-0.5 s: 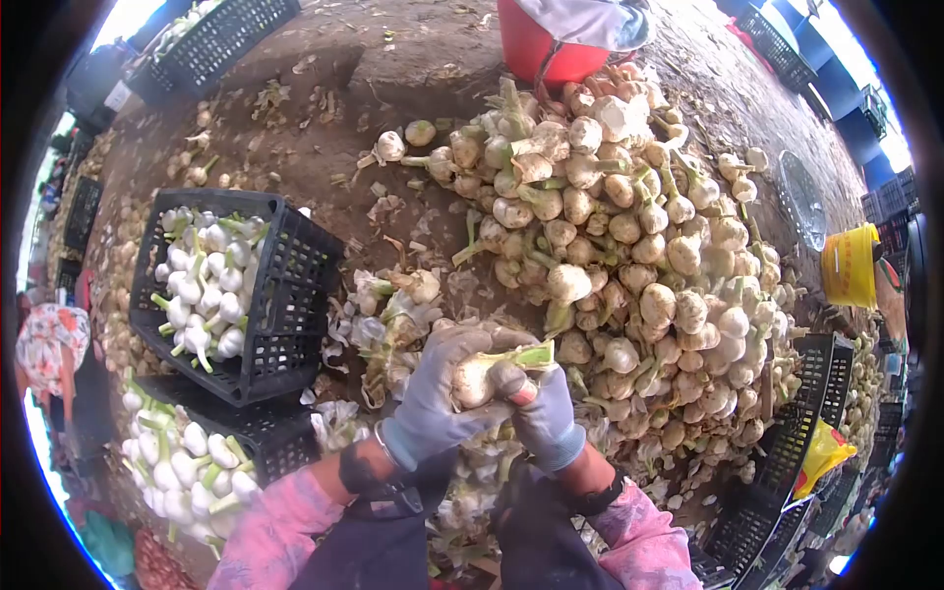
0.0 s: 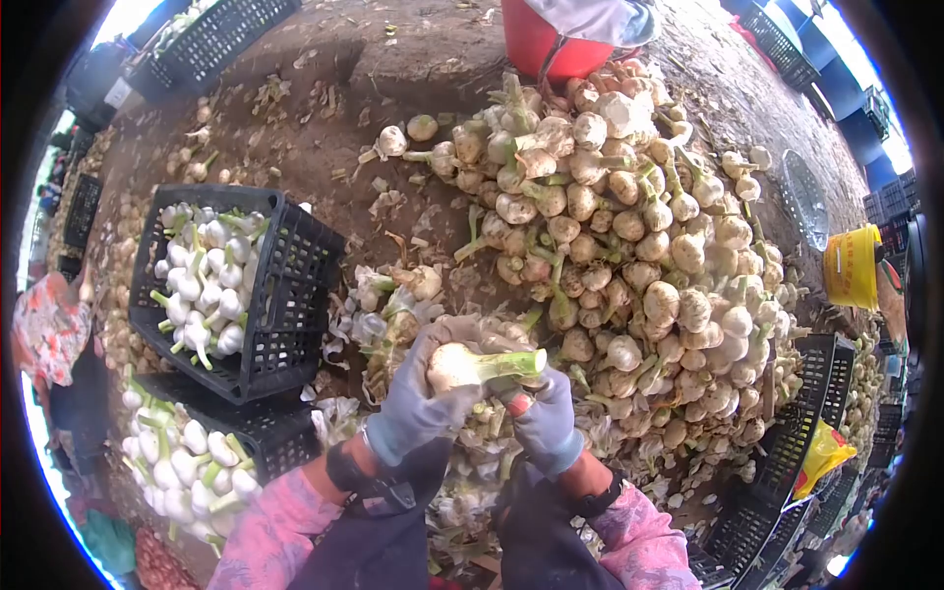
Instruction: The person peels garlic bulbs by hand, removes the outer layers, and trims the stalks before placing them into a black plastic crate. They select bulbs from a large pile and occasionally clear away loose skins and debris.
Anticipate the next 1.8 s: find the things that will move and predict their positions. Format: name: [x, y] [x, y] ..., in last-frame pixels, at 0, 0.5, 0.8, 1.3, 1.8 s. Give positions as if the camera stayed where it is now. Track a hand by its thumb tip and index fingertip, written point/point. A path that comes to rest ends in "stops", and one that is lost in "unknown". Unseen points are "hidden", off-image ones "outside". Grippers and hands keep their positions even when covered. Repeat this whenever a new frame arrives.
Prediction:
garlic bulb with green stalk: [469, 367] [456, 393] [485, 375] [487, 374] [506, 358]
left hand: [477, 389]/[469, 333] [440, 386]/[465, 355] [441, 376]/[452, 356] [447, 398]/[447, 356] [413, 373]/[411, 364]
right hand: [490, 395]/[489, 351] [511, 369]/[518, 316] [516, 371]/[503, 351] [510, 392]/[506, 360] [554, 362]/[533, 343]

